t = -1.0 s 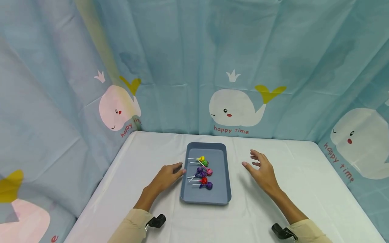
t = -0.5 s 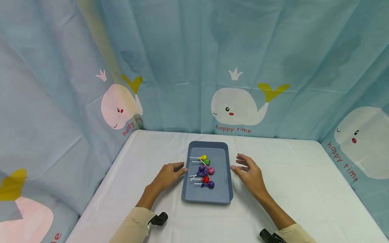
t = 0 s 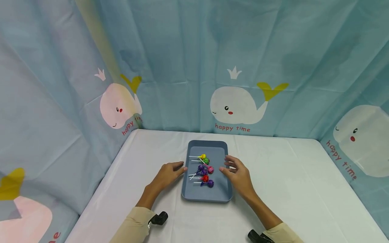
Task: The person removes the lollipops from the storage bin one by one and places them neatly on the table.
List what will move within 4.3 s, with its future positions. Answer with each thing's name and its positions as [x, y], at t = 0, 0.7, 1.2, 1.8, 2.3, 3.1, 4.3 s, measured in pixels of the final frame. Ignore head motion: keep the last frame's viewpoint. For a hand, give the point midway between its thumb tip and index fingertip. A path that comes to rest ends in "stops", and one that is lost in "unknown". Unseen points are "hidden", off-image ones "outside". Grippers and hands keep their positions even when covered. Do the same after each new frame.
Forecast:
pink lollipop: [210, 169] [210, 169] [210, 169] [208, 167] [209, 166] [221, 163] [247, 165]
right hand: [219, 163] [208, 163] [206, 163] [205, 168] [204, 168] [217, 163] [246, 165]

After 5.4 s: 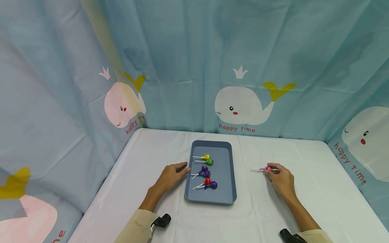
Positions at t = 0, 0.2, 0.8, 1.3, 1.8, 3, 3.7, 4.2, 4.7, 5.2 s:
right hand: [264, 169] [264, 170] [264, 170] [266, 168] [259, 164] [235, 167] [219, 175] [209, 180] [206, 183] [207, 185]

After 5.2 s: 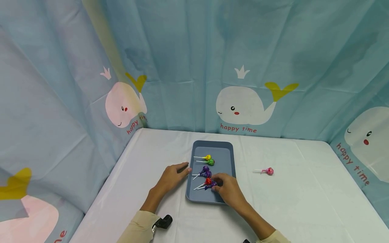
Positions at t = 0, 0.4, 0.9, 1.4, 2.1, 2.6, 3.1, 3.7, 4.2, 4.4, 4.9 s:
purple lollipop: [212, 185] [213, 183] [219, 179] [233, 175] [253, 173] [264, 175] [269, 177] stops
right hand: [208, 186] [208, 185] [215, 180] [231, 176] [253, 174] [264, 175] [269, 179] [270, 180] [270, 180] [271, 179] [265, 172]

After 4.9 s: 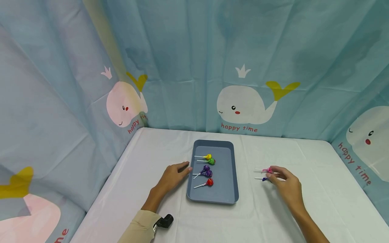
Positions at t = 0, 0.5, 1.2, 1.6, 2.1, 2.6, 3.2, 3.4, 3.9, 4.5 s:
red lollipop: [209, 183] [209, 183] [209, 183] [209, 183] [209, 183] [209, 182] [209, 182] [210, 181] [212, 178] [226, 175]
right hand: [266, 171] [248, 170] [223, 174] [215, 176] [207, 178] [205, 182] [205, 183] [206, 182] [209, 179] [223, 176]

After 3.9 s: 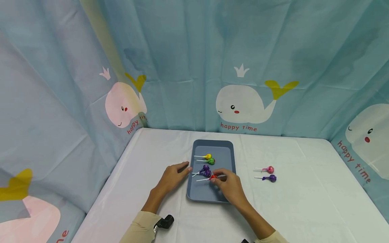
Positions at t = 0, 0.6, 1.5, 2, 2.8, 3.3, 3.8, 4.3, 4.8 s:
red lollipop: [212, 178] [226, 175] [249, 175] [260, 177] [274, 182] [273, 184] stops
right hand: [208, 178] [223, 176] [247, 175] [258, 177] [272, 183] [272, 185] [272, 186] [272, 185] [270, 178]

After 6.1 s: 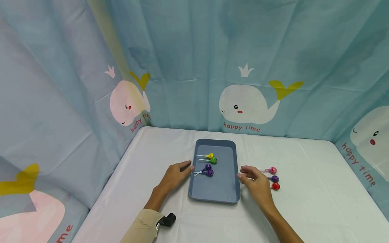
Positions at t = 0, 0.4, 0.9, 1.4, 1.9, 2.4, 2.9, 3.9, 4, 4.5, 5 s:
green lollipop: [213, 161] [213, 161] [213, 161] [213, 161] [213, 161] [213, 160] [213, 160] [215, 159] [215, 159] [219, 160] [228, 163]
right hand: [236, 172] [229, 170] [219, 166] [214, 162] [212, 160] [211, 160] [210, 160] [211, 160] [212, 160] [214, 161] [225, 163]

